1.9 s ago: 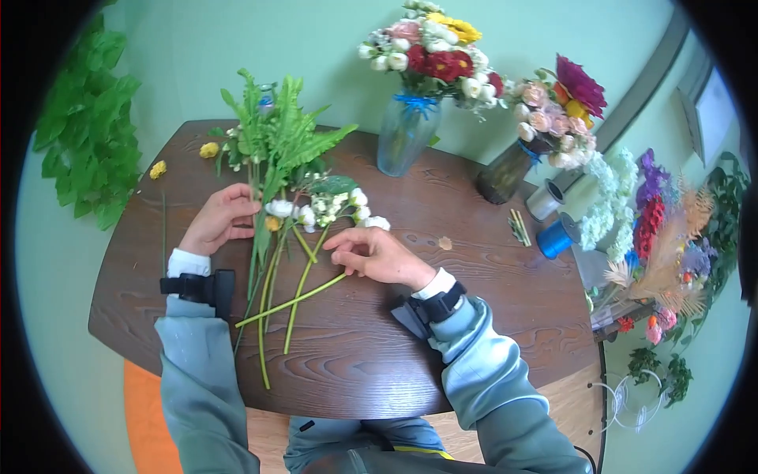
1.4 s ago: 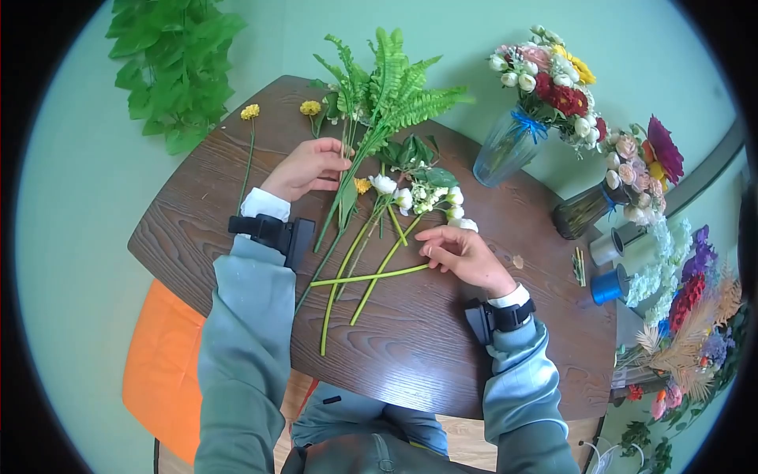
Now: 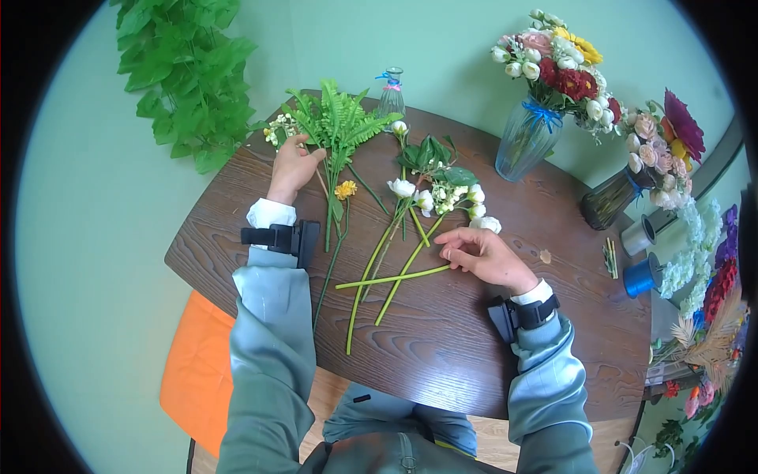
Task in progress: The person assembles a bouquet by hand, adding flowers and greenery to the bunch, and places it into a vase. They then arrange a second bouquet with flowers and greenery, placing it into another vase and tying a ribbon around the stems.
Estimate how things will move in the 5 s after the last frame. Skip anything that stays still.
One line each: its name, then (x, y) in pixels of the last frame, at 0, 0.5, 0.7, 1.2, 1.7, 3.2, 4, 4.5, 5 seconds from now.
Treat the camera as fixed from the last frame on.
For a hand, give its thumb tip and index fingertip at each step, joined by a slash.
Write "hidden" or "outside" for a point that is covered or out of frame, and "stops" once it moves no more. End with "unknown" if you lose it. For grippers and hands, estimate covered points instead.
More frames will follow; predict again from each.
small glass vase with ribbons: (391, 102) (391, 102) (391, 102) (391, 102) (391, 102) (388, 85) (403, 81) (531, 188) (549, 275)
left hand: (321, 152)/(299, 138) (360, 152)/(354, 146) (369, 164)/(365, 161) (362, 213)/(349, 219) (357, 249)/(337, 254) (397, 99)/(366, 90) (408, 77)/(400, 72) (534, 175)/(530, 156) (557, 266)/(549, 245)
right hand: (449, 256)/(437, 243) (447, 256)/(437, 244) (448, 255)/(438, 244) (446, 255)/(437, 245) (446, 257)/(437, 245) (418, 114)/(426, 93) (411, 100)/(413, 75) (514, 204)/(525, 169) (542, 278)/(548, 255)

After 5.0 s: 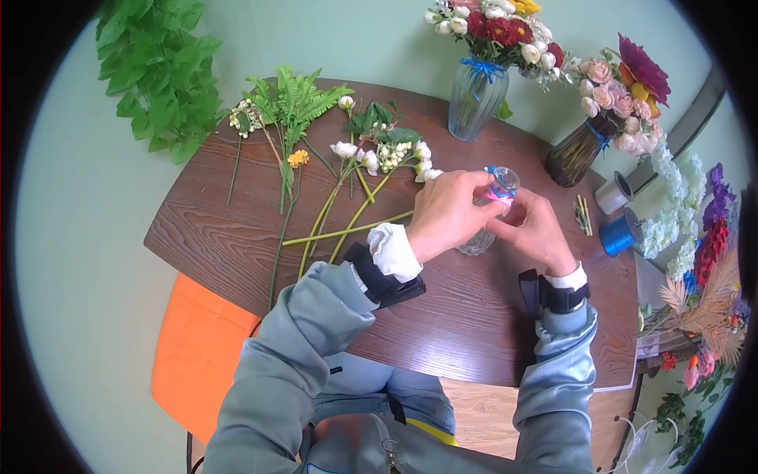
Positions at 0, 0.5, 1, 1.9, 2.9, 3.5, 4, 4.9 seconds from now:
large white berry sprig: (388, 148) (388, 148) (388, 148) (360, 97) (400, 133) (432, 118) (415, 125) (398, 119)
left hand: (500, 207)/(493, 188) (489, 197)/(480, 161) (368, 127)/(364, 127) (329, 145)/(338, 151) (387, 209)/(381, 224) (269, 125)/(271, 129) (267, 138)/(270, 141) (351, 109)/(342, 64)
right hand: (487, 222)/(494, 199) (498, 223)/(504, 183) (426, 223)/(418, 200) (381, 213)/(376, 207) (392, 181)/(389, 175) (407, 170)/(396, 169) (398, 177)/(386, 178) (399, 180)/(388, 176)

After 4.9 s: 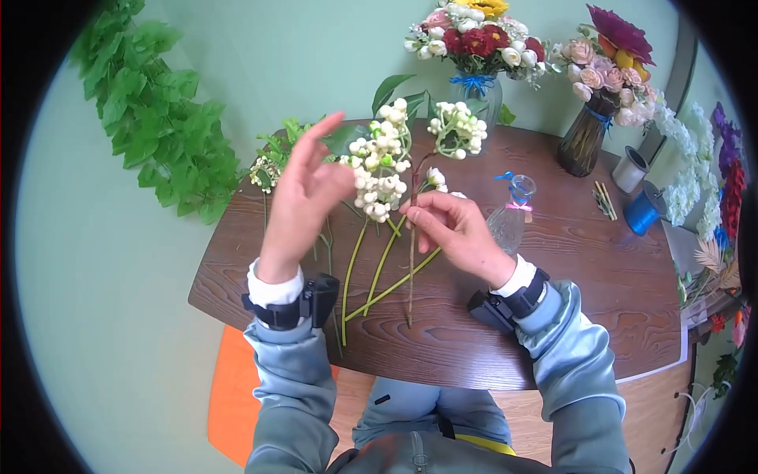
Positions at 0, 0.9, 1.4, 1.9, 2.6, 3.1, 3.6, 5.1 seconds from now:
large white berry sprig: (403, 154) (396, 157) (417, 146) (518, 154) (482, 154) (497, 158) (510, 149) (560, 137)
small white berry sprig: (264, 173) (258, 153) (323, 63) (435, 89) (388, 87) (399, 102) (446, 102) (492, 77)
left hand: (352, 164)/(336, 120) (290, 174)/(295, 170) (329, 148)/(333, 135) (375, 171)/(392, 172) (406, 190)/(413, 180) (416, 197)/(429, 188) (420, 199)/(434, 193) (423, 214)/(429, 242)
right hand: (413, 215)/(403, 213) (412, 215)/(405, 216) (421, 207)/(409, 207) (455, 186)/(441, 172) (443, 202)/(431, 179) (447, 198)/(439, 184) (447, 173)/(437, 167) (458, 171)/(443, 157)

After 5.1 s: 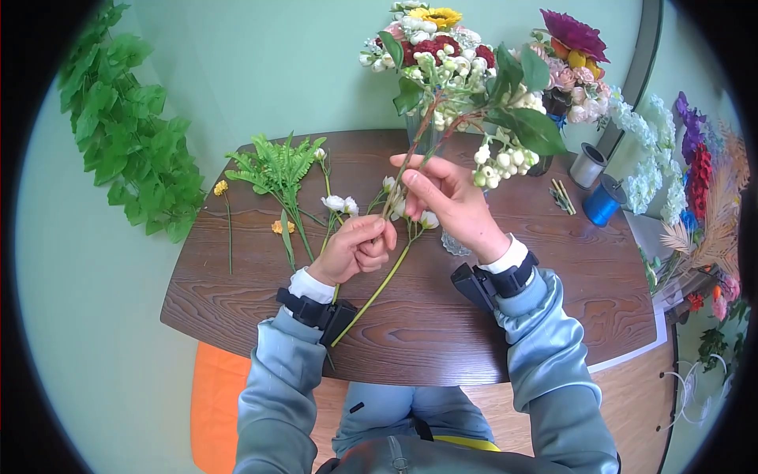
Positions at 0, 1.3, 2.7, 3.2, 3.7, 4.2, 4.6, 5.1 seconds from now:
green fern bunch: (278, 172) (278, 172) (281, 170) (282, 78) (314, 77) (348, 67) (369, 50) (416, 33)
large white berry sprig: (507, 136) (417, 92) (387, 112) (393, 113) (406, 110) (418, 114) (414, 113) (407, 124)
small white berry sprig: (441, 85) (492, 107) (461, 113) (465, 116) (474, 113) (489, 111) (490, 111) (491, 130)
left hand: (379, 220)/(387, 245) (382, 220)/(399, 242) (299, 222)/(292, 234) (324, 191)/(331, 196) (350, 205)/(359, 204) (375, 216)/(382, 219) (388, 218)/(397, 221) (392, 217)/(388, 216)
right hand: (408, 175)/(395, 164) (411, 170)/(401, 170) (398, 186)/(389, 190) (400, 185)/(389, 188) (405, 181)/(393, 185) (409, 179)/(396, 181) (409, 176)/(398, 179) (402, 189)/(397, 192)

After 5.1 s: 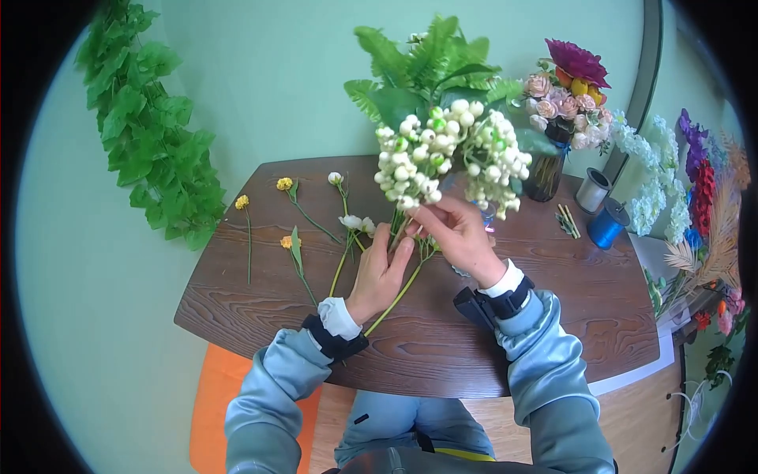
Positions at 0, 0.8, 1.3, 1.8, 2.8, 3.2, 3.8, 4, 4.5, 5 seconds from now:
green fern bunch: (429, 73) (447, 60) (466, 76) (462, 92) (443, 104) (442, 124) (433, 115) (436, 109) (432, 104) (429, 109)
large white berry sprig: (420, 154) (413, 175) (462, 161) (474, 173) (489, 175) (451, 160) (435, 172) (435, 168) (457, 159) (469, 180)
small white berry sprig: (495, 160) (492, 175) (382, 129) (383, 125) (391, 118) (365, 134) (346, 152) (348, 149) (351, 162) (338, 158)
yellow flower with long leaf: (289, 242) (289, 242) (289, 242) (289, 242) (289, 242) (289, 242) (285, 243) (281, 198) (320, 130) (355, 98)
left hand: (405, 238)/(401, 237) (403, 241)/(396, 260) (403, 245)/(409, 256) (403, 248)/(400, 266) (401, 244)/(403, 261) (322, 250)/(317, 246) (305, 285)/(295, 297) (292, 260)/(291, 271) (332, 249)/(341, 247) (380, 220)/(377, 208)
right hand: (415, 213)/(410, 216) (402, 230)/(412, 232) (406, 231)/(408, 229) (403, 232)/(410, 236) (399, 229)/(415, 251) (397, 233)/(411, 251) (394, 241)/(409, 253) (395, 241)/(409, 255) (394, 234)/(398, 250) (388, 243)/(394, 265)

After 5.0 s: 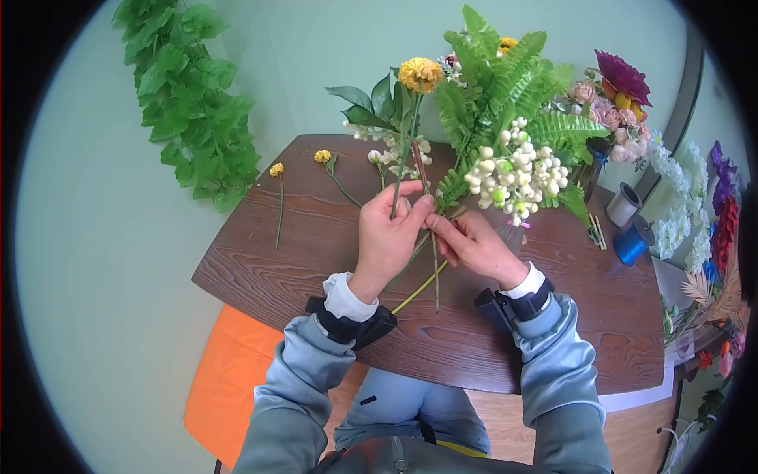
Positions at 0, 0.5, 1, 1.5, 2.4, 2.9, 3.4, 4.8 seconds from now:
green fern bunch: (497, 95) (499, 91) (500, 85) (501, 95) (489, 80) (504, 91) (499, 94) (215, 122)
large white berry sprig: (515, 172) (490, 181) (488, 179) (495, 188) (491, 149) (428, 141) (429, 131) (194, 160)
small white berry sprig: (391, 133) (406, 121) (409, 123) (413, 133) (471, 160) (501, 176) (499, 182) (254, 144)
yellow flower with long leaf: (419, 75) (416, 75) (411, 86) (398, 91) (438, 95) (454, 75) (473, 52) hidden
yellow flower on bare stem: (276, 169) (276, 169) (276, 169) (276, 169) (276, 169) (276, 169) (276, 169) (248, 201)
left hand: (426, 198)/(423, 187) (426, 211)/(426, 194) (427, 211)/(431, 200) (425, 208)/(440, 201) (430, 255)/(431, 261) (427, 262)/(430, 273) (423, 250)/(439, 247) (244, 209)/(254, 217)
right hand: (430, 222)/(432, 246) (431, 230)/(435, 249) (436, 229)/(431, 230) (431, 229)/(430, 248) (431, 226)/(422, 216) (428, 241)/(434, 251) (420, 236)/(424, 242) (313, 220)/(316, 216)

